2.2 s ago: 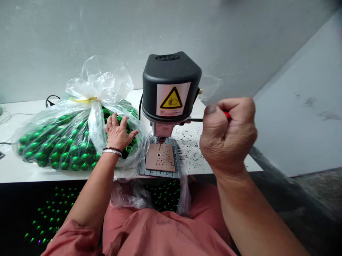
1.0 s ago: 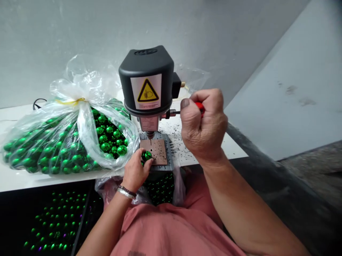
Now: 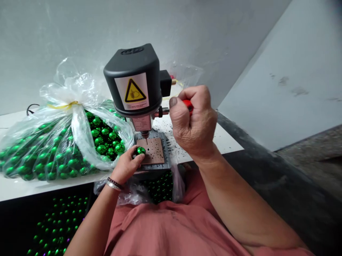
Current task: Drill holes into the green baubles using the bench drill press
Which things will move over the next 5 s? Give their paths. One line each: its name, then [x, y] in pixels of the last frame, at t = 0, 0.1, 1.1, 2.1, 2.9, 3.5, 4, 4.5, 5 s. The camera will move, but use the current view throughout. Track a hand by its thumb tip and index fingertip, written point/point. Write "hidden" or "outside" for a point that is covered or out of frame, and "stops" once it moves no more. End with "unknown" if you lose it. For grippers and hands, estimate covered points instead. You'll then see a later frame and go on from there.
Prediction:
drill press lever with red knob: [183, 107] [182, 107] [183, 109] [176, 74] [176, 73] [182, 129] [181, 134] [182, 136] [180, 137]
shiny green bauble: [141, 151] [140, 150] [147, 149] [145, 146] [148, 147] stops
left hand: [143, 155]/[142, 148] [143, 153]/[142, 148] [149, 151]/[145, 144] [147, 148]/[144, 142] [151, 150]/[148, 142] [151, 150]/[148, 143] [151, 151]/[150, 146] [151, 151]/[149, 143] [151, 152]/[149, 143]
right hand: [175, 101]/[175, 104] [174, 101]/[175, 104] [176, 101]/[178, 104] [170, 58]/[176, 69] [169, 61]/[170, 71] [176, 128]/[176, 130] [174, 134]/[175, 135] [174, 138]/[176, 137] [173, 141]/[175, 139]

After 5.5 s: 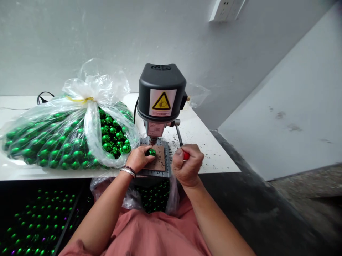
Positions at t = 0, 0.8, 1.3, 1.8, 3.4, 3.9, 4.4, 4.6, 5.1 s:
drill press lever with red knob: [183, 149] [182, 149] [191, 108] [193, 96] stops
right hand: [178, 152]/[182, 150] [178, 150]/[181, 149] [197, 87]/[197, 101] [224, 53]/[204, 81] [187, 90]/[185, 101] [184, 91]/[185, 102] [187, 111]/[180, 115] [158, 146]/[157, 143] [152, 151]/[149, 146]

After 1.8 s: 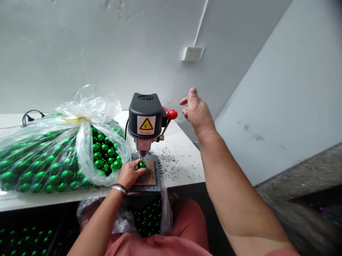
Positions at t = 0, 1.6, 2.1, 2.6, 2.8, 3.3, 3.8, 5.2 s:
left hand: [145, 169]/[144, 162] [145, 169]/[144, 163] [146, 169]/[144, 162] [146, 169]/[144, 162] [145, 169]/[144, 161] [143, 168]/[142, 161] [140, 176]/[138, 168] [134, 177]/[135, 170]
right hand: [186, 92]/[178, 107] [167, 113]/[167, 121] [166, 114]/[167, 121] [169, 128]/[165, 131] [148, 159]/[147, 157] [143, 165]/[140, 160] [141, 169]/[141, 159] [136, 167]/[143, 164]

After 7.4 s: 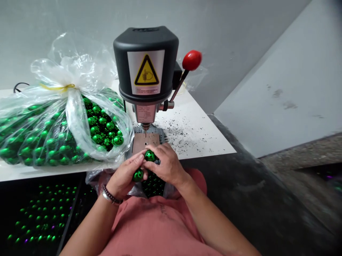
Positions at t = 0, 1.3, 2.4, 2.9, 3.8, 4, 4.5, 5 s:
shiny green bauble: [150, 156] [146, 190] hidden hidden hidden hidden [120, 143] [106, 161]
shiny green bauble: [138, 175] [141, 207] hidden hidden [141, 201] [135, 197] [120, 188] [103, 177]
left hand: [146, 157]/[151, 152] [152, 191]/[150, 182] [154, 195]/[156, 188] [153, 194]/[156, 189] [147, 186]/[147, 182] [125, 162]/[125, 154] [123, 146]/[122, 135] [105, 159]/[108, 156]
right hand: [144, 161]/[147, 148] [153, 170]/[150, 172] [145, 138]/[144, 137] [146, 137]/[143, 139] [147, 136]/[143, 142] [160, 139]/[158, 140] [173, 133]/[169, 134] [181, 139]/[177, 140]

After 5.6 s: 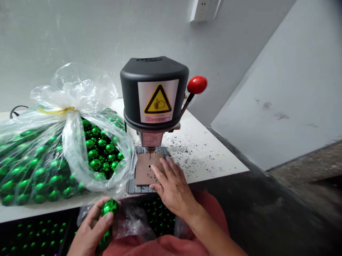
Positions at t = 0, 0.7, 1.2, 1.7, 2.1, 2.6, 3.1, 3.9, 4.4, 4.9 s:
shiny green bauble: [110, 209] [136, 197] [151, 198] [146, 170] [145, 164] [150, 164] stops
shiny green bauble: [104, 238] [129, 223] [147, 221] hidden hidden hidden hidden hidden hidden hidden
left hand: [114, 211]/[110, 198] [129, 194]/[139, 194] [156, 202]/[155, 189] [152, 173]/[147, 168] [148, 168]/[145, 162] [154, 167]/[149, 157] stops
right hand: [152, 187]/[151, 168] [166, 174]/[166, 159] [158, 205]/[149, 188] [170, 181]/[166, 171] [182, 184]/[176, 181] [187, 183]/[180, 181] [205, 116]/[196, 115] unknown

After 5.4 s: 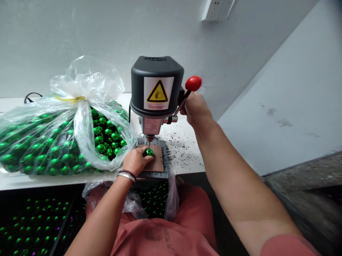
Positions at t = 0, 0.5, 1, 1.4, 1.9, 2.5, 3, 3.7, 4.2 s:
drill press lever with red knob: [190, 88] [190, 88] [187, 89] [192, 99] [194, 128] [191, 140] [189, 144] [186, 144] [185, 147]
right hand: [182, 86]/[182, 96] [221, 64]/[196, 84] [190, 55]/[189, 83] [194, 77]/[190, 91] [190, 122]/[188, 125] [184, 139]/[185, 137] [182, 143]/[183, 141] [180, 147]/[182, 144] [178, 148]/[180, 147]

